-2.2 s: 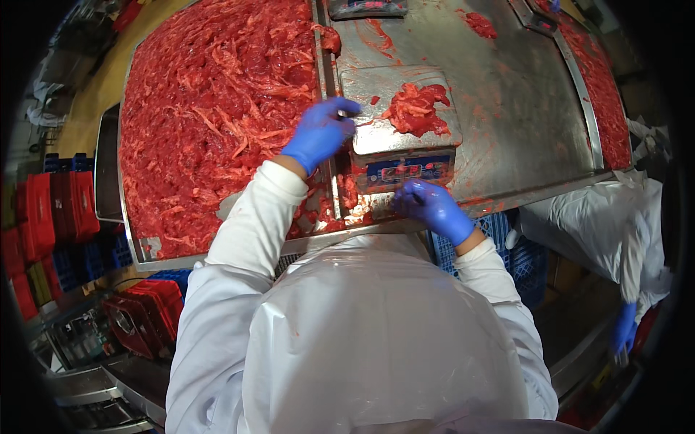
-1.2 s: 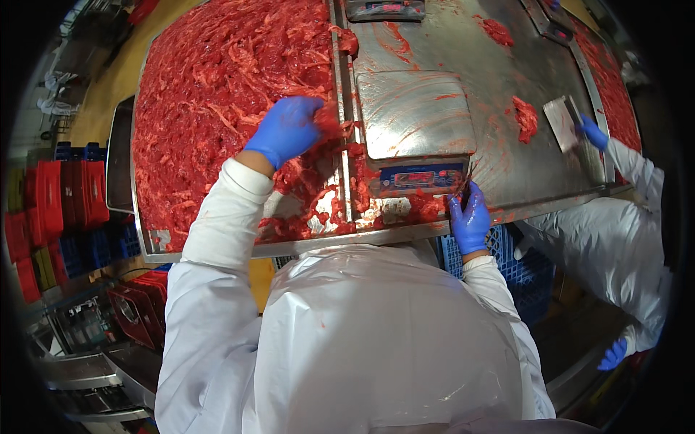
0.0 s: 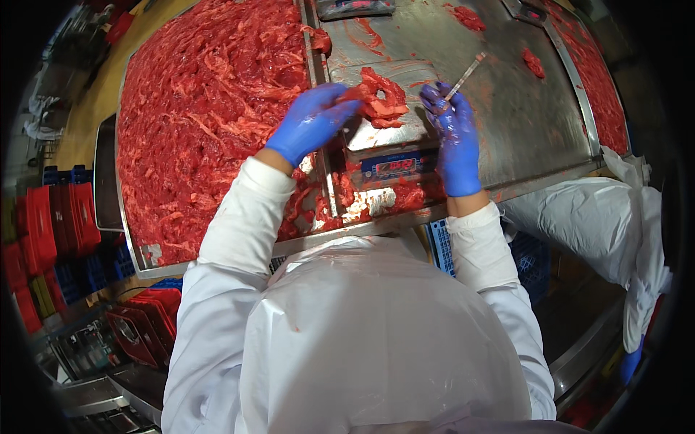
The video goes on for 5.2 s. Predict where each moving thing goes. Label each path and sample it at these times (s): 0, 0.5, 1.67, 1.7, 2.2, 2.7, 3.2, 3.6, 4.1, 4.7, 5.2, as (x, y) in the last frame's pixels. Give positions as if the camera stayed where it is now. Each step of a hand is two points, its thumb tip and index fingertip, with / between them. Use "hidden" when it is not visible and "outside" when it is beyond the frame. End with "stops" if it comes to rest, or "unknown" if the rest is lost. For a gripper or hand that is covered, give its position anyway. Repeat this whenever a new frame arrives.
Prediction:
metal scissors: (455, 88) (473, 160) (378, 99) (372, 106) (437, 171) (432, 173) (433, 175) (431, 174) (432, 176) (423, 115) (453, 145)
portion of raw meat strips: (378, 98) (474, 86) stops
portion of raw meat strips: hidden hidden hidden hidden (323, 134) (391, 106) (406, 109) (389, 106) (406, 119) (397, 108) (403, 104)
left hand: (360, 108)/(352, 102) (283, 96)/(270, 80) (234, 134)/(212, 126) (239, 141)/(219, 136) (317, 148)/(315, 148) (303, 141)/(300, 124) (417, 115)/(419, 110) (326, 229)/(320, 218) (394, 124)/(399, 111) (376, 118)/(395, 85) (359, 220)/(348, 197)
right hand: (432, 101)/(437, 86) (462, 167)/(463, 157) (387, 117)/(397, 87) (377, 133)/(385, 100) (426, 196)/(439, 179) (424, 194)/(437, 177) (425, 193)/(438, 177) (422, 194)/(434, 176) (424, 194)/(436, 176) (419, 133)/(420, 126) (428, 161)/(432, 153)

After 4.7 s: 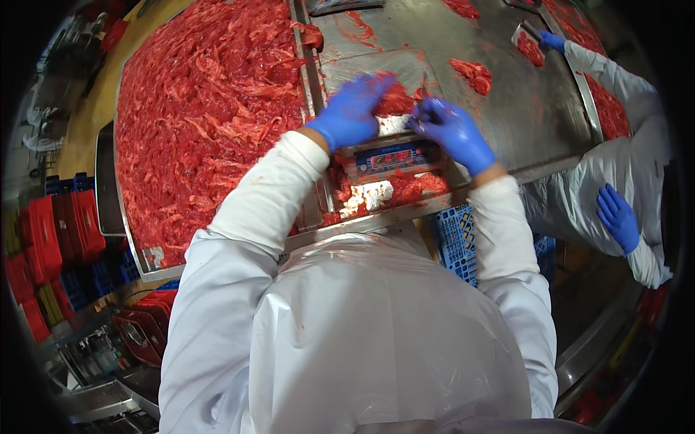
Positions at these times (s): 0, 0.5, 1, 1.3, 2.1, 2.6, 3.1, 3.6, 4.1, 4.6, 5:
metal scissors: (420, 106) (452, 136) (483, 152) (481, 161) (376, 141) (314, 157) (467, 133) (465, 150) (466, 147) (463, 147) (446, 164)
portion of raw meat strips: hidden hidden hidden hidden hidden hidden hidden hidden (273, 137) (344, 84) (376, 92)
left hand: (372, 110)/(390, 76) (358, 214)/(347, 191) (388, 150)/(403, 138) (291, 157)/(286, 161) (358, 131)/(350, 125) (301, 181)/(293, 184) (278, 149)/(272, 151) (254, 136)/(244, 130) (275, 162)/(272, 146) (360, 111)/(360, 96) (285, 207)/(282, 198)
right hand: (417, 125)/(418, 118) (426, 154)/(430, 145) (456, 165)/(461, 155) (457, 177)/(461, 169) (385, 163)/(377, 166) (325, 195)/(314, 170) (459, 148)/(475, 134) (456, 166)/(471, 154) (458, 161)/(469, 151) (455, 162)/(466, 152) (431, 182)/(443, 166)

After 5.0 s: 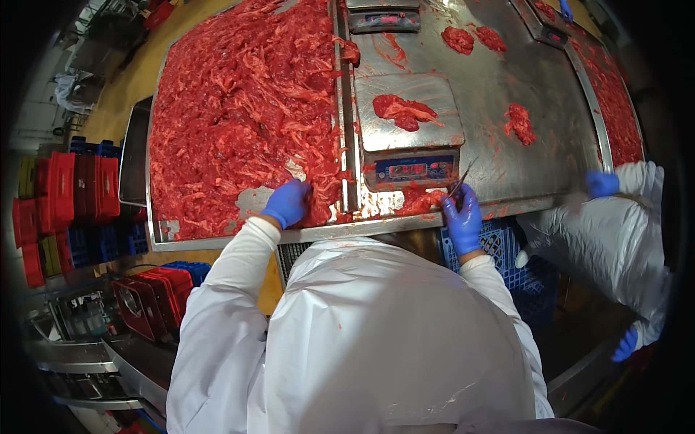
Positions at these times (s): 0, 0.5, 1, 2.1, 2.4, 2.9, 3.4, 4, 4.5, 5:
metal scissors: (458, 184) (445, 196) (445, 186) (405, 156) (400, 148) (378, 205) (426, 129) (496, 127) (471, 177) (439, 176)
portion of raw meat strips: (402, 111) (402, 111) (402, 111) (404, 111) (404, 111) (404, 111) (427, 115) (513, 106) (522, 102) (522, 102)
portion of raw meat strips: hidden hidden hidden hidden hidden hidden hidden (335, 184) (388, 103) (426, 109)
left hand: (306, 201)/(305, 192) (331, 153)/(330, 145) (382, 123)/(384, 105) (376, 144)/(375, 138) (377, 156)/(379, 147) (312, 156)/(306, 160) (417, 131)/(430, 106) (328, 202)/(331, 187) (382, 123)/(393, 101) (391, 104)/(394, 88)
right hand: (443, 199)/(456, 186) (434, 208)/(447, 190) (439, 202)/(447, 186) (409, 169)/(404, 171) (402, 152)/(396, 158) (386, 219)/(381, 216) (417, 144)/(414, 133) (484, 134)/(497, 126) (462, 190)/(476, 176) (445, 182)/(449, 166)

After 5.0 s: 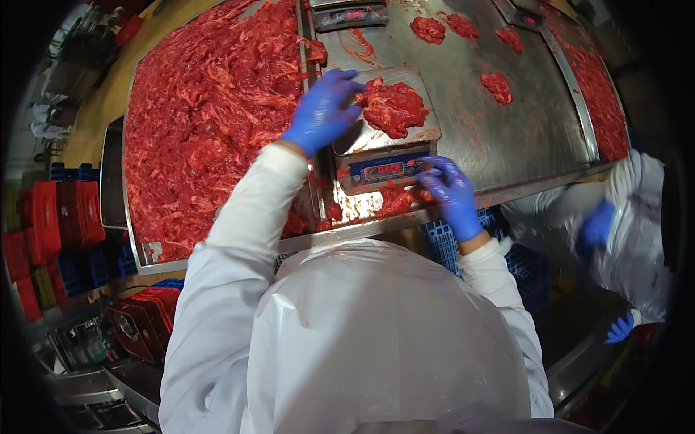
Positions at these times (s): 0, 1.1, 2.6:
metal scissors: (414, 174) (349, 209) (388, 156)
left hand: (356, 104)/(358, 87) (284, 175)/(282, 164) (351, 150)/(352, 138)
right hand: (421, 179)/(424, 161) (354, 218)/(348, 215) (394, 168)/(389, 168)

